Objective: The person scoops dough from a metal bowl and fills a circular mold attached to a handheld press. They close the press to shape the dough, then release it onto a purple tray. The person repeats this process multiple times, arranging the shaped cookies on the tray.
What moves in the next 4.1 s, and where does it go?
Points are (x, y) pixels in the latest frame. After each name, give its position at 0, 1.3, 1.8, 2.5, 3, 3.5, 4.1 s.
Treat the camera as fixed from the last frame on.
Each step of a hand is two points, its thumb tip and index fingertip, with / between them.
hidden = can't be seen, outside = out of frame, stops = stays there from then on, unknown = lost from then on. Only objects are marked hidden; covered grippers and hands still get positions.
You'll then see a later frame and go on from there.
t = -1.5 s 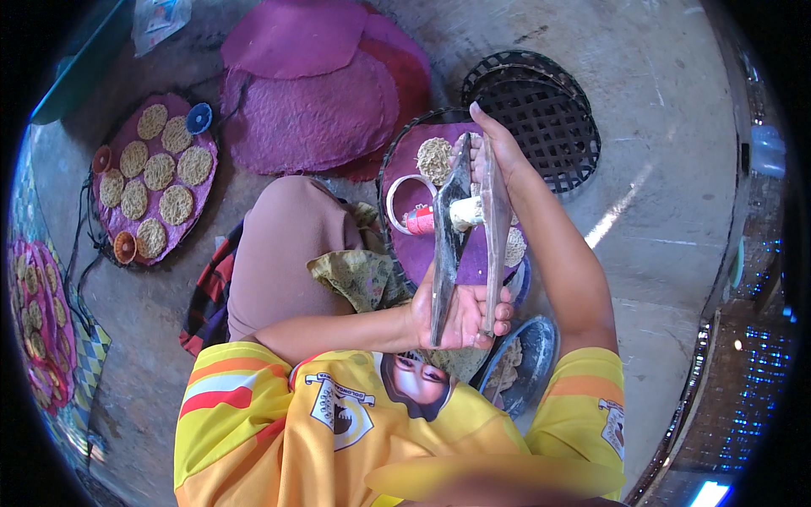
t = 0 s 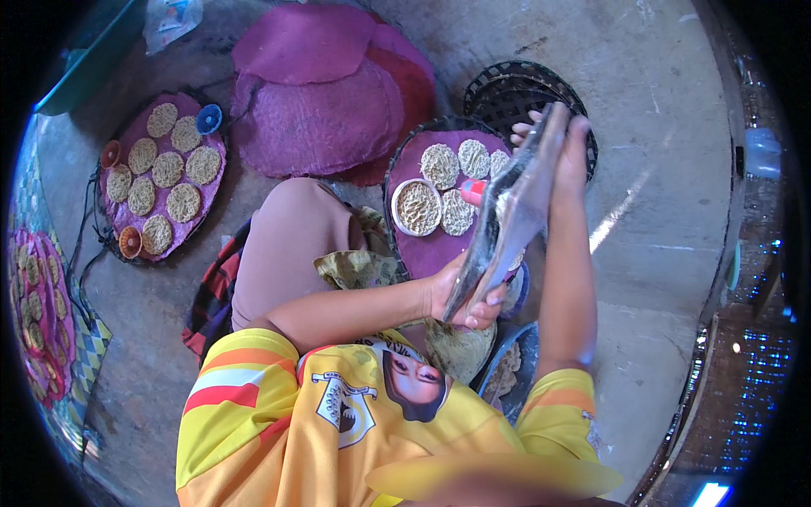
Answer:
dark wooden press handle with red can barrel: (492, 215) (554, 323) (552, 334) (551, 346) (519, 337) (515, 306) (506, 332)
wooden press handle with white plunger: (525, 209) (571, 357) (566, 363) (560, 376) (529, 357) (538, 333) (539, 314)
white ring mold: (416, 207) (416, 207) (417, 206) (439, 256) (445, 252) stops
left hand: (485, 243)/(489, 301) (512, 328)/(479, 399) (514, 331)/(477, 399) (513, 340)/(475, 403) (484, 333)/(464, 374) (506, 304)/(527, 294) (516, 336)/(533, 318)
right hand: (557, 119)/(528, 120) (397, 268)/(419, 231) (398, 239)/(449, 189) (417, 282)/(472, 244) (604, 344)/(583, 310) (578, 337)/(561, 298) (514, 351)/(520, 338)

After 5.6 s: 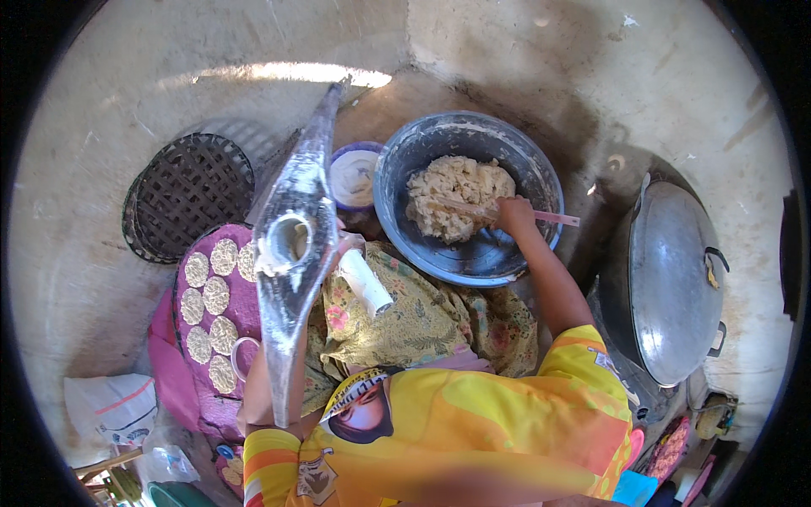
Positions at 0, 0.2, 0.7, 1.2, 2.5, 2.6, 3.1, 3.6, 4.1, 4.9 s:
dark wooden press handle with red can barrel: (294, 241) (315, 242) hidden hidden (406, 178) (422, 185) (398, 182) (372, 169) (291, 159) (287, 241)
wooden press handle with white plunger: (355, 266) (364, 273) hidden hidden (330, 215) (328, 221) (356, 234) (378, 246) (344, 231) (341, 284)
wooden spatula: (475, 210) (491, 217) (531, 172) (522, 192) (515, 167) (525, 166) (520, 170) (482, 156) (527, 187) (507, 202)
right hand: (494, 218)/(497, 208) (502, 208)/(501, 203) (531, 168)/(534, 170) (513, 187)/(514, 189) (528, 176)/(525, 166) (513, 176)/(511, 168) (529, 186)/(527, 171) (500, 169)/(500, 152) (506, 189)/(505, 186) (419, 282)/(408, 278)

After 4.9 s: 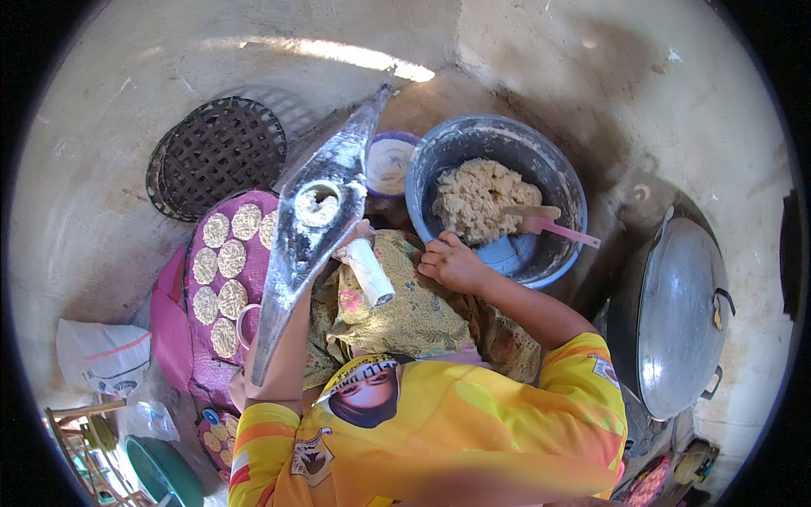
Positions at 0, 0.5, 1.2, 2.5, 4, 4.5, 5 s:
dark wooden press handle with red can barrel: (317, 213) (367, 239) (312, 236) (268, 321) (267, 317) (267, 291) (261, 303)
wooden press handle with white plunger: (364, 264) (378, 275) (402, 295) (292, 367) (262, 280) (262, 261) (252, 275)
left hand: (336, 222)/(325, 191) (404, 237)/(393, 200) (359, 270)/(370, 234) (291, 318)/(275, 290) (256, 345)/(282, 336) (271, 307)/(288, 319) (267, 313)/(283, 322)
right hand: (436, 276)/(427, 271) (399, 240)/(397, 214) (420, 253)/(392, 244) (249, 335)/(199, 237) (207, 239)/(232, 242) (196, 226)/(225, 221) (191, 245)/(213, 241)

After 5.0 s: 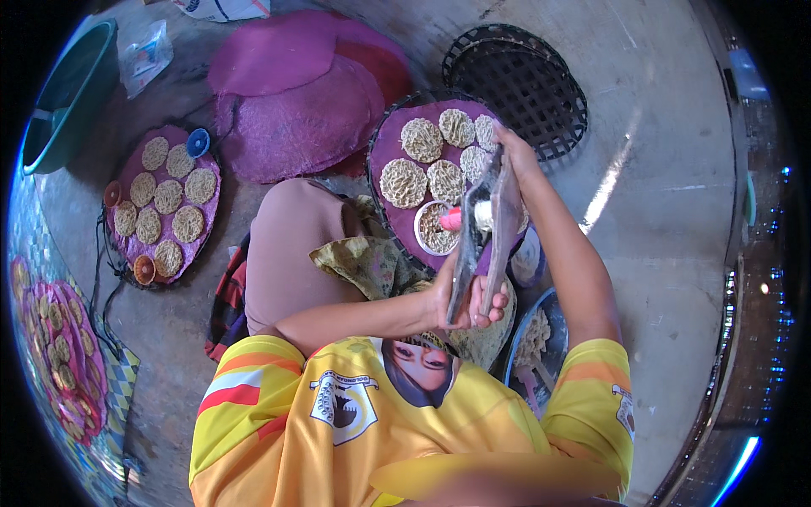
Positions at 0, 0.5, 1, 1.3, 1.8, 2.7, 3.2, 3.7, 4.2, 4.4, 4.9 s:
dark wooden press handle with red can barrel: (469, 228) (483, 232) (569, 252) (573, 271) (571, 288) (500, 248) (505, 229) (500, 233) (516, 240) (496, 192) (269, 113)
wooden press handle with white plunger: (504, 222) (518, 221) (606, 280) (602, 300) (600, 315) (526, 243) (527, 223) (521, 228) (544, 225) (528, 179) (283, 89)
white ring mold: (437, 228) (437, 228) (437, 227) (438, 226) (487, 228) (479, 225) stops
left hand: (465, 240)/(502, 286) (481, 239)/(507, 287) (541, 263)/(585, 337) (544, 287)/(580, 351) (545, 294)/(569, 363) (524, 271)/(530, 288) (519, 248)/(523, 269) (512, 264)/(513, 281) (526, 268)/(513, 296) (493, 236)/(482, 268) (302, 132)/(310, 158)
right hand: (495, 120)/(489, 137) (527, 118)/(520, 125) (422, 257)/(468, 203) (418, 253)/(473, 201) (469, 246)/(517, 207) (508, 175)/(521, 163) (513, 151)/(529, 144) (505, 160)/(515, 158) (570, 185)/(538, 180) (513, 228)/(513, 218) (452, 234)/(479, 200)

